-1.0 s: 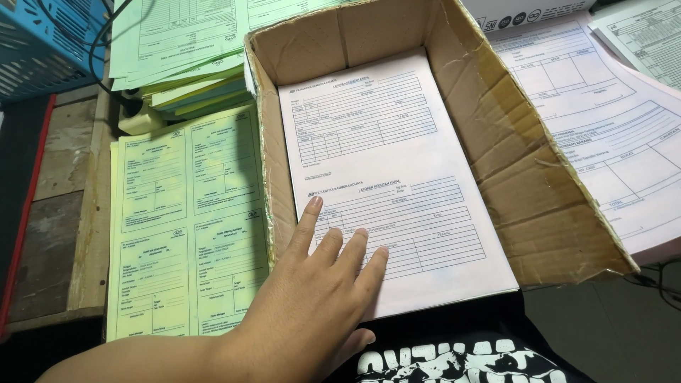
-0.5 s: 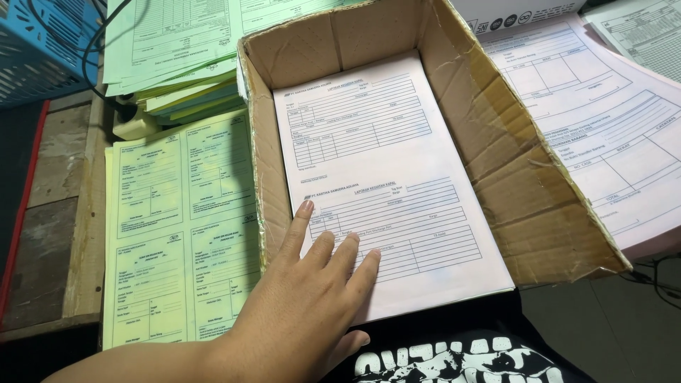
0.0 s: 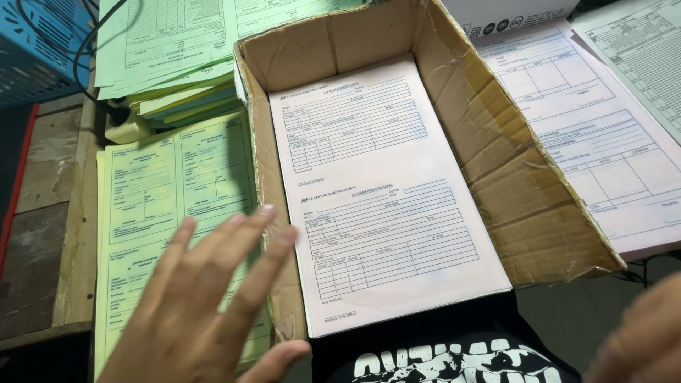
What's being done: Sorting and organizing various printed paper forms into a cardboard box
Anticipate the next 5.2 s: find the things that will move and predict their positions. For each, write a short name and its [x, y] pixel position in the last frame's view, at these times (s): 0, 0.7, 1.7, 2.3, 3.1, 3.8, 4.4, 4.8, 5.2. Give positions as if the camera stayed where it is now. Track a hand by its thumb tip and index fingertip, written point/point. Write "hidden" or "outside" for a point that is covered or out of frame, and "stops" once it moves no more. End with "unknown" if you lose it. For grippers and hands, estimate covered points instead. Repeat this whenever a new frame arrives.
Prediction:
yellow printed form sheet: [181, 236] [181, 236] [166, 251] [162, 284] [289, 187] [356, 187] [358, 176] [353, 173] [353, 172]
left hand: [305, 346]/[284, 237] [265, 358]/[248, 293] [204, 355]/[191, 372] outside [271, 370]/[248, 285] [305, 314]/[325, 266] [324, 310]/[318, 267] [315, 296]/[315, 275] [314, 294]/[313, 278]
right hand: [613, 363]/[617, 378] [295, 301]/[245, 256] [279, 251]/[170, 221] [281, 247]/[238, 252] [389, 150]/[371, 143] [476, 194]/[435, 170] [479, 295]/[433, 238] [486, 289]/[440, 235] [482, 284]/[443, 241]

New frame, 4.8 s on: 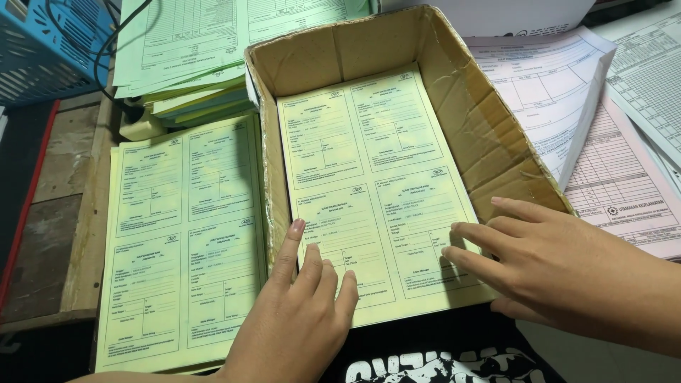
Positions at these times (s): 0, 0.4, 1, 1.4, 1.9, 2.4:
left hand: [327, 304]/[328, 283] [326, 302]/[326, 286] [339, 298]/[329, 308] [344, 314]/[332, 324] [341, 321]/[327, 330] [347, 292]/[352, 267]
right hand: [500, 307]/[456, 250] [497, 302]/[459, 255] [490, 294]/[470, 260] [504, 302]/[475, 281] [505, 299]/[468, 280] [485, 289]/[453, 267]

